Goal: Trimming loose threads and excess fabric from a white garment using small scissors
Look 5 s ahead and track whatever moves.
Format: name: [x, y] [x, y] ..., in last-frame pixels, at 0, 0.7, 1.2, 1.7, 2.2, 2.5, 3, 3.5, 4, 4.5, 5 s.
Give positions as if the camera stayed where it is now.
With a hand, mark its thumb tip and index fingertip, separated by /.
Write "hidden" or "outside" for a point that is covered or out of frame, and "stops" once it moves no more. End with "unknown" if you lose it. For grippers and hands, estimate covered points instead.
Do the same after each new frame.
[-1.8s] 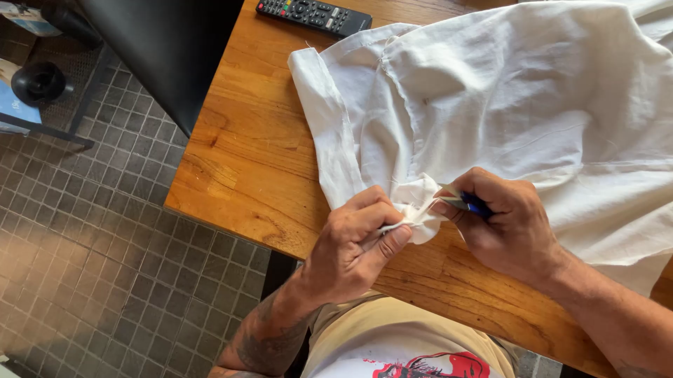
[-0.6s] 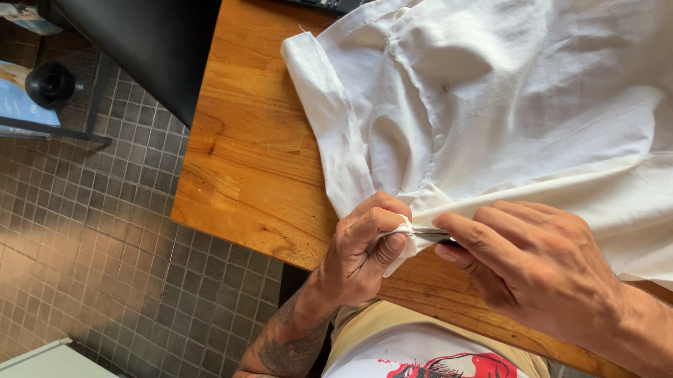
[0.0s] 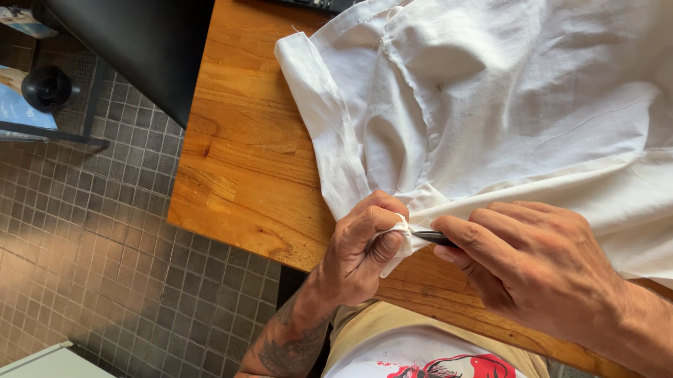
white garment: [494, 121] [496, 122] [505, 122] [522, 129] [523, 132] [521, 127] [524, 141] [508, 159] [482, 169] [502, 177] [522, 161]
blue-handled thread snips: [440, 238] [439, 243] [441, 239] [468, 237] [478, 232] [475, 225] [468, 186] [484, 220] [492, 241] [452, 291] [451, 284]
left hand: [393, 237]/[401, 233] [397, 240]/[403, 237] [401, 239]/[407, 236] [414, 254]/[423, 254] [403, 247]/[413, 238] [415, 258]/[425, 261] [404, 239]/[414, 232] [402, 227]/[410, 220] [415, 261]/[423, 242] [409, 279]/[420, 263] [409, 273]/[416, 260]
right hand: [451, 250]/[439, 226] [446, 251]/[440, 227] [454, 248]/[450, 227] [475, 244]/[438, 232] [483, 230]/[459, 219] [447, 228]/[448, 220] [479, 198]/[463, 190] [481, 235]/[468, 211] [484, 249]/[487, 240] [443, 300]/[457, 290] [441, 291]/[458, 298]

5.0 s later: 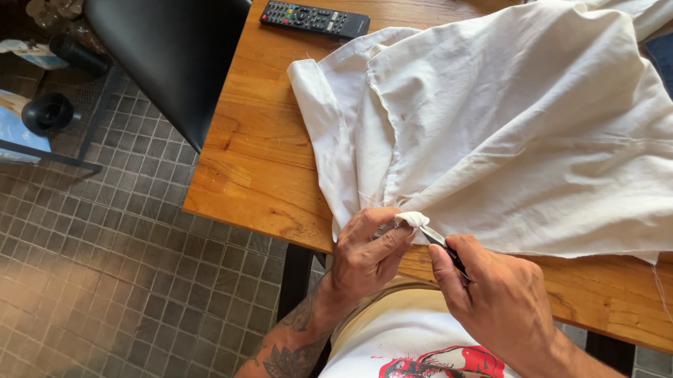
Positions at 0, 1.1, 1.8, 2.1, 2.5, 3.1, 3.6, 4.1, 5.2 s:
blue-handled thread snips: [446, 248] [441, 248] [442, 248] [441, 247] [440, 246] [440, 248] [440, 245] hidden [458, 226]
left hand: [410, 235]/[416, 222] [410, 234]/[415, 219] [409, 233]/[413, 219] [409, 233]/[414, 219] [408, 234]/[416, 222] [406, 230]/[412, 220] [405, 232]/[412, 221] [402, 228]/[407, 220] [388, 235]/[386, 243]
right hand: [438, 254]/[452, 261] [434, 255]/[448, 261] [435, 253]/[446, 257] [434, 252]/[445, 256] [431, 250]/[448, 261] [432, 252]/[443, 258] [431, 246]/[438, 270] [442, 234]/[436, 262] [475, 236]/[457, 208]

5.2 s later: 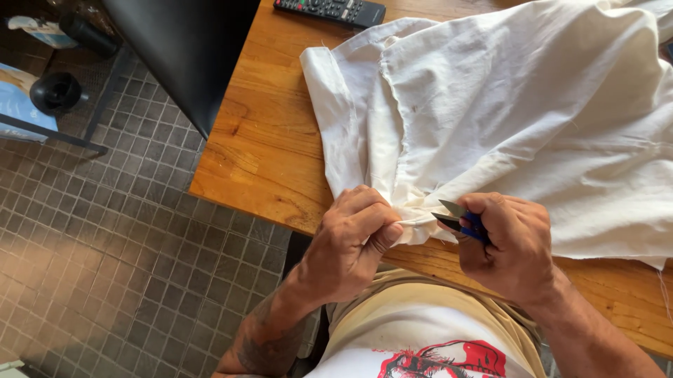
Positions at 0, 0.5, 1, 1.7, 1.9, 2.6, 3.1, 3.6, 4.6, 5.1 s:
white garment: [500, 131] [501, 129] [500, 115] [492, 106] [484, 115] [503, 133] [513, 133] [514, 135] [494, 143] [478, 139]
blue-handled thread snips: [466, 223] [487, 223] [511, 190] [579, 156] [561, 167] [557, 171] [549, 157] [480, 235] [438, 280] [458, 247]
left hand: [398, 226]/[394, 234] [415, 225]/[420, 224] [426, 184]/[432, 165] [305, 132]/[311, 149] [278, 123]/[285, 140] [471, 194]/[464, 187] [446, 177]/[446, 170] [434, 176]/[427, 175] [418, 202]/[404, 172] [411, 200]/[401, 198]
right hand: [483, 233]/[466, 204] [477, 219]/[479, 202] [478, 185]/[492, 176] [547, 141]/[601, 155] [555, 159]/[565, 167] [532, 176]/[571, 194] [517, 163]/[523, 161] [504, 226]/[459, 205] [453, 263]/[419, 236] [464, 234]/[440, 207]

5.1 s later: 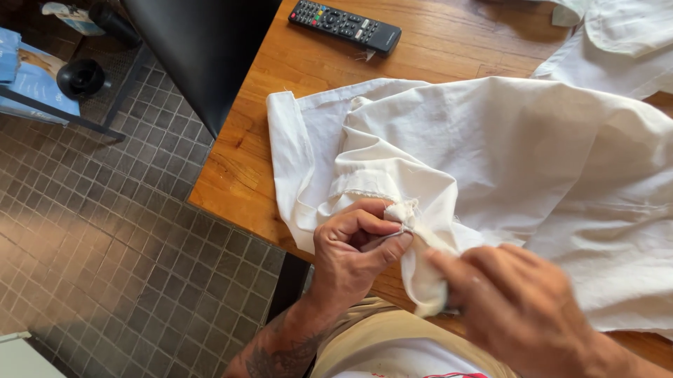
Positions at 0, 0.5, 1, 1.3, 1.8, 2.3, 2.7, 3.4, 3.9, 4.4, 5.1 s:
white garment: [484, 184] [475, 181] [471, 178] [473, 181] [469, 180] [487, 182] [481, 181] [479, 184] [478, 185] [481, 181] [490, 190]
blue-handled thread snips: [450, 299] [464, 250] [475, 238] [473, 230] [472, 232] [460, 243] [458, 242] [451, 239] [446, 238] [474, 223] [504, 234]
left hand: [407, 238]/[397, 235] [414, 239]/[409, 231] [424, 238]/[414, 232] [425, 258]/[424, 247] [423, 254]/[432, 239] [417, 249]/[425, 240] [418, 243]/[423, 235] [415, 242]/[423, 236] [415, 242]/[424, 235] [417, 239]/[422, 232] [414, 242]/[417, 238]
right hand: [458, 285]/[435, 254] [454, 270]/[461, 236] [470, 256]/[468, 229] [477, 238]/[469, 224] [478, 241]/[463, 207] [472, 255]/[452, 223] [465, 251]/[448, 226] [460, 245]/[444, 222] [457, 242]/[445, 224] [476, 230]/[472, 205] [455, 247]/[460, 252]

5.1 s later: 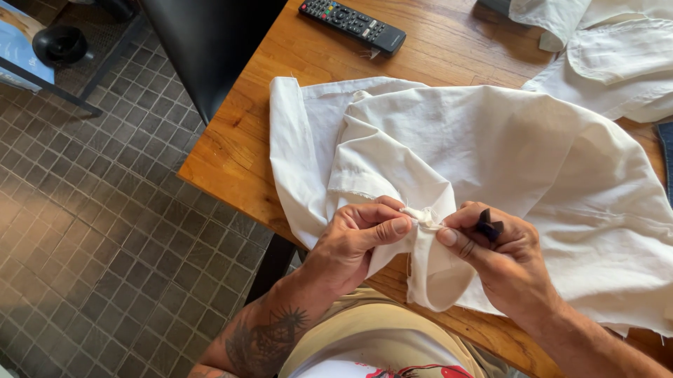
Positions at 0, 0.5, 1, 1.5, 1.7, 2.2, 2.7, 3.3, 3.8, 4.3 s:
white garment: [478, 184] [476, 181] [476, 179] [486, 182] [485, 189] [487, 193] [490, 181] [486, 183] [478, 180] [464, 170]
blue-handled thread snips: [488, 226] [466, 247] [514, 219] [506, 220] [510, 231] [529, 239] [523, 209] [525, 216] [504, 218] [471, 262]
left hand: [405, 228]/[408, 225] [413, 228]/[418, 224] [391, 217]/[394, 221] [405, 222]/[409, 214] [407, 228]/[407, 222] [404, 227]/[399, 230] [414, 205]/[424, 180] [455, 230]/[433, 231] [448, 261]/[420, 249] [433, 231]/[420, 230]
right hand: [442, 236]/[446, 241] [416, 244]/[430, 236] [460, 218]/[463, 229] [452, 228]/[459, 223] [465, 224]/[460, 231] [486, 219]/[485, 225] [480, 211]/[472, 206] [484, 206]/[485, 216] [478, 216]/[465, 229] [460, 270]/[465, 254]

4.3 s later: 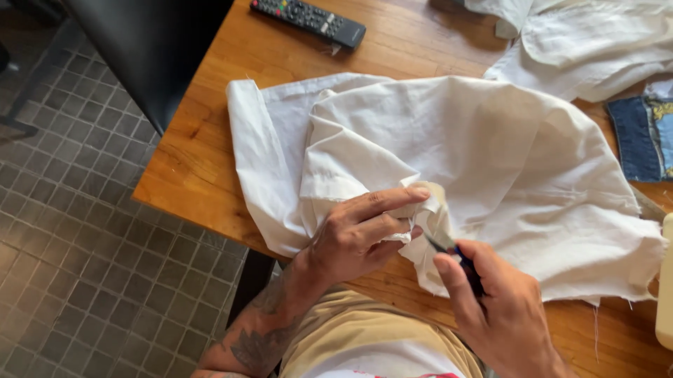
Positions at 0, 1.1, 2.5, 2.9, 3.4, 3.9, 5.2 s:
white garment: [442, 168] [431, 175] [436, 174] [436, 174] [437, 174] [438, 175] [523, 77]
blue-handled thread snips: [454, 257] [435, 245] [434, 244] [434, 243] [435, 244] [480, 240] hidden
left hand: [417, 233]/[403, 232] [405, 229]/[415, 226] [403, 222]/[413, 232] [407, 224]/[413, 231] [413, 226]/[408, 229] [415, 238]/[402, 242] outside
right hand: [445, 267]/[448, 249] [425, 245]/[433, 260] [425, 243]/[436, 252] [425, 242]/[435, 256] [426, 241]/[437, 255] [425, 251]/[473, 241] unknown

